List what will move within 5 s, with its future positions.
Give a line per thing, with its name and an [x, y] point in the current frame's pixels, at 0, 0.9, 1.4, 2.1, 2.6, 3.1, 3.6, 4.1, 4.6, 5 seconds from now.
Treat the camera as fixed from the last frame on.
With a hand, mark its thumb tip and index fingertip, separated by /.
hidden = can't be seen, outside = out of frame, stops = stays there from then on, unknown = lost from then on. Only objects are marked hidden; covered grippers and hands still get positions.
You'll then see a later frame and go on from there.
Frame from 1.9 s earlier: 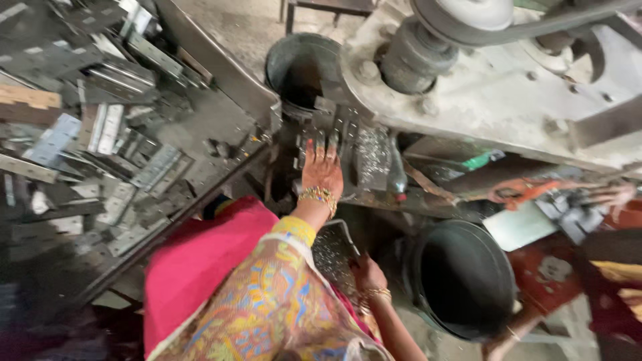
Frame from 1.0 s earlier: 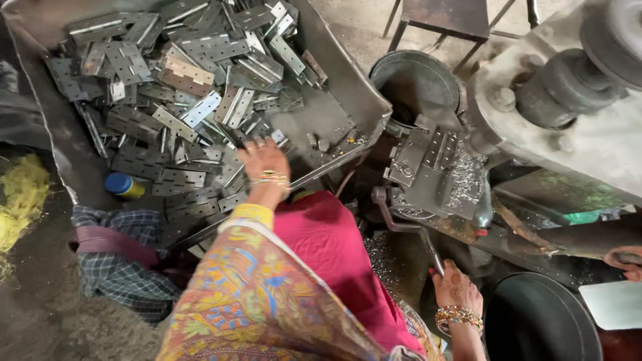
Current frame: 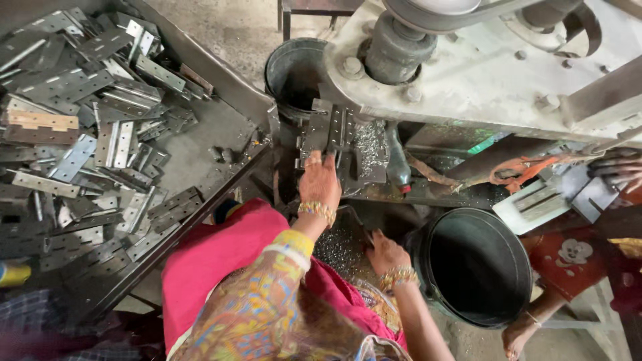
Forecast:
steel hinge with rusty leaf: [329, 148] [330, 143] [331, 135] [330, 127] [337, 160] [332, 160] [339, 156] [334, 148] [335, 138] [334, 129]
left hand: [333, 177]/[328, 165] [334, 176]/[329, 167] [338, 162]/[334, 148] [337, 151]/[337, 133] [334, 194]/[331, 177] [335, 171]/[330, 163] [353, 180]/[346, 152] [340, 164]/[339, 143] [334, 158]/[333, 141] [334, 151]/[331, 136]
right hand: [368, 248]/[378, 232] [356, 250]/[367, 252] [356, 250]/[365, 250] [361, 252]/[371, 253] [369, 247]/[381, 227] [367, 241]/[378, 224] [364, 254]/[373, 244] [357, 255]/[367, 256] stops

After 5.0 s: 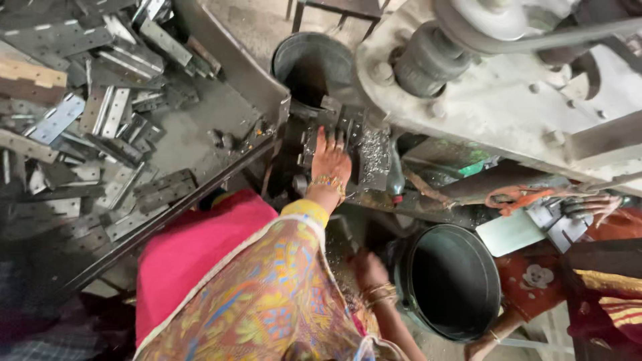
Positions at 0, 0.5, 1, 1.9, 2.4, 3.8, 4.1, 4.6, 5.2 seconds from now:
bent metal lever handle: [344, 228] [343, 232] [355, 215] [354, 221] [353, 224] [339, 231] [346, 227] [358, 220] [344, 232]
dark steel hinge: [166, 191] [166, 191] [224, 189] [322, 187] [337, 154] [339, 131] [334, 139] [344, 159] [334, 158]
left hand: [340, 156]/[338, 141] [347, 160]/[345, 144] [193, 167]/[191, 153] [306, 188]/[318, 178] [339, 170]/[338, 151] [341, 151]/[339, 135] [336, 161]/[338, 145] [361, 166]/[358, 160] [339, 182]/[334, 172]
right hand: [348, 259]/[357, 260] [344, 258]/[356, 259] [368, 245]/[382, 243] [336, 208]/[343, 188] [361, 249]/[371, 243] [344, 258]/[355, 252] [355, 257]/[368, 248] [367, 234]/[377, 225] [349, 265]/[360, 254]

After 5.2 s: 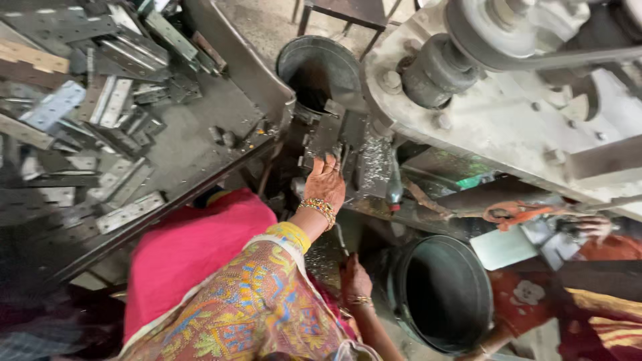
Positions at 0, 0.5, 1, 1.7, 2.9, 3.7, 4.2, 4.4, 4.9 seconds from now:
bent metal lever handle: [339, 233] [340, 231] [344, 229] [369, 219] [369, 223] [369, 223] [369, 223] [369, 223] [357, 223]
dark steel hinge: [335, 158] [337, 149] [339, 135] hidden hidden hidden hidden hidden hidden
grey steel hinge: hidden hidden hidden hidden [160, 135] [281, 165] [306, 192] [315, 191] [336, 165]
left hand: [338, 182]/[332, 172] [340, 170]/[339, 155] [338, 166]/[338, 150] [262, 188]/[262, 172] [181, 154]/[160, 144] [259, 169]/[264, 162] [287, 201]/[291, 190] [304, 197]/[305, 179] [340, 195]/[335, 188]
right hand: [342, 266]/[353, 256] [346, 264]/[357, 256] [353, 260]/[364, 251] [399, 228]/[409, 214] [495, 310]/[501, 288] [367, 203]/[378, 172] [313, 197]/[314, 191] [324, 192]/[328, 181] [367, 244]/[375, 238]

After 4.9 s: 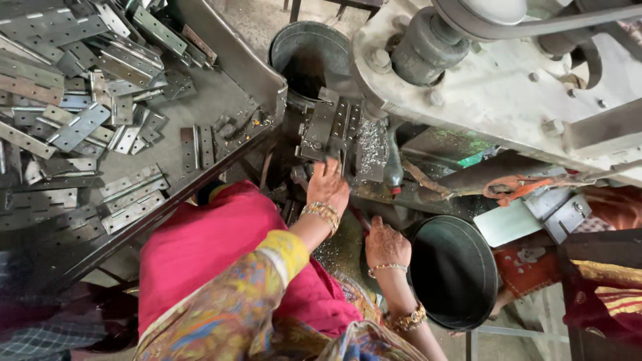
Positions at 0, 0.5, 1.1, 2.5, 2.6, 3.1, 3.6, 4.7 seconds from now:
bent metal lever handle: [356, 213] [343, 225] [352, 217] [353, 214] [351, 204] [362, 198] [352, 225] [347, 223]
grey steel hinge: [334, 155] [335, 142] [338, 136] [335, 117] [336, 148] [343, 145] [338, 145] [338, 133]
left hand: [340, 185]/[335, 179] [337, 170]/[333, 161] [338, 162]/[337, 151] [338, 148]/[339, 131] [335, 171]/[336, 156] [348, 158]/[344, 157] [345, 170]/[337, 161] [341, 156]/[341, 135]
right hand: [369, 234]/[377, 227] [347, 259]/[358, 249] [366, 247]/[372, 245] [368, 242]/[378, 223] [372, 221]/[380, 209] [370, 208]/[382, 197] [368, 248]/[377, 232] [357, 252]/[367, 251]

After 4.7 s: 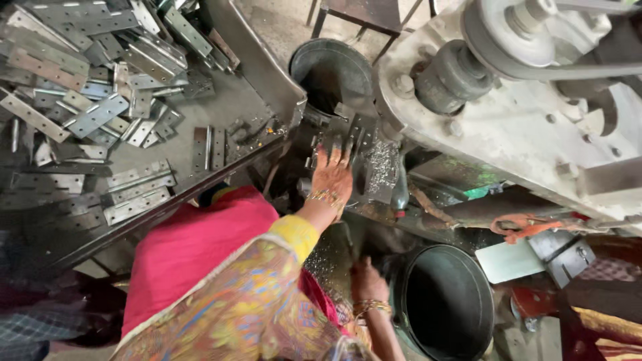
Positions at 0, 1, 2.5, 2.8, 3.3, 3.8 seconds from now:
brownish steel hinge: [209, 148] [202, 132] [344, 162] [343, 160] [345, 151] [348, 137]
left hand: [348, 168]/[350, 148] [223, 140]/[210, 127] [343, 184]/[336, 175] [333, 182]/[329, 177] [343, 176]/[339, 171] [348, 162]/[348, 148]
right hand: [353, 265]/[363, 264] [362, 269]/[372, 260] [354, 260]/[367, 258] [356, 261]/[363, 254] [352, 260]/[365, 263] [344, 255]/[356, 258]

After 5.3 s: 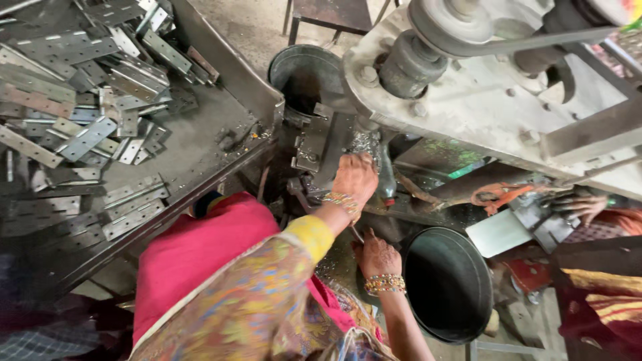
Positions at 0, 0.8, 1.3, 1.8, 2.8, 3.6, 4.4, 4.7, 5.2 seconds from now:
bent metal lever handle: [352, 230] [341, 234] [342, 232] [348, 230] [356, 238] [336, 228] [342, 234] stops
brownish steel hinge: [356, 155] [333, 159] [332, 149] [332, 138] hidden hidden hidden hidden hidden
grey steel hinge: hidden hidden hidden hidden hidden [291, 153] [328, 163] [328, 155] [327, 147]
left hand: [364, 177]/[365, 173] [330, 184]/[325, 169] [334, 170]/[332, 158] [335, 161]/[334, 145] [185, 120]/[170, 103] [299, 170]/[296, 168] [332, 172]/[333, 153] stops
right hand: [354, 245]/[367, 233] [343, 271]/[352, 269] [350, 262]/[359, 260] [360, 267]/[369, 261] [357, 263]/[369, 255] [345, 263]/[353, 259] [350, 265]/[360, 260] [342, 267]/[350, 262] [345, 261]/[354, 257]

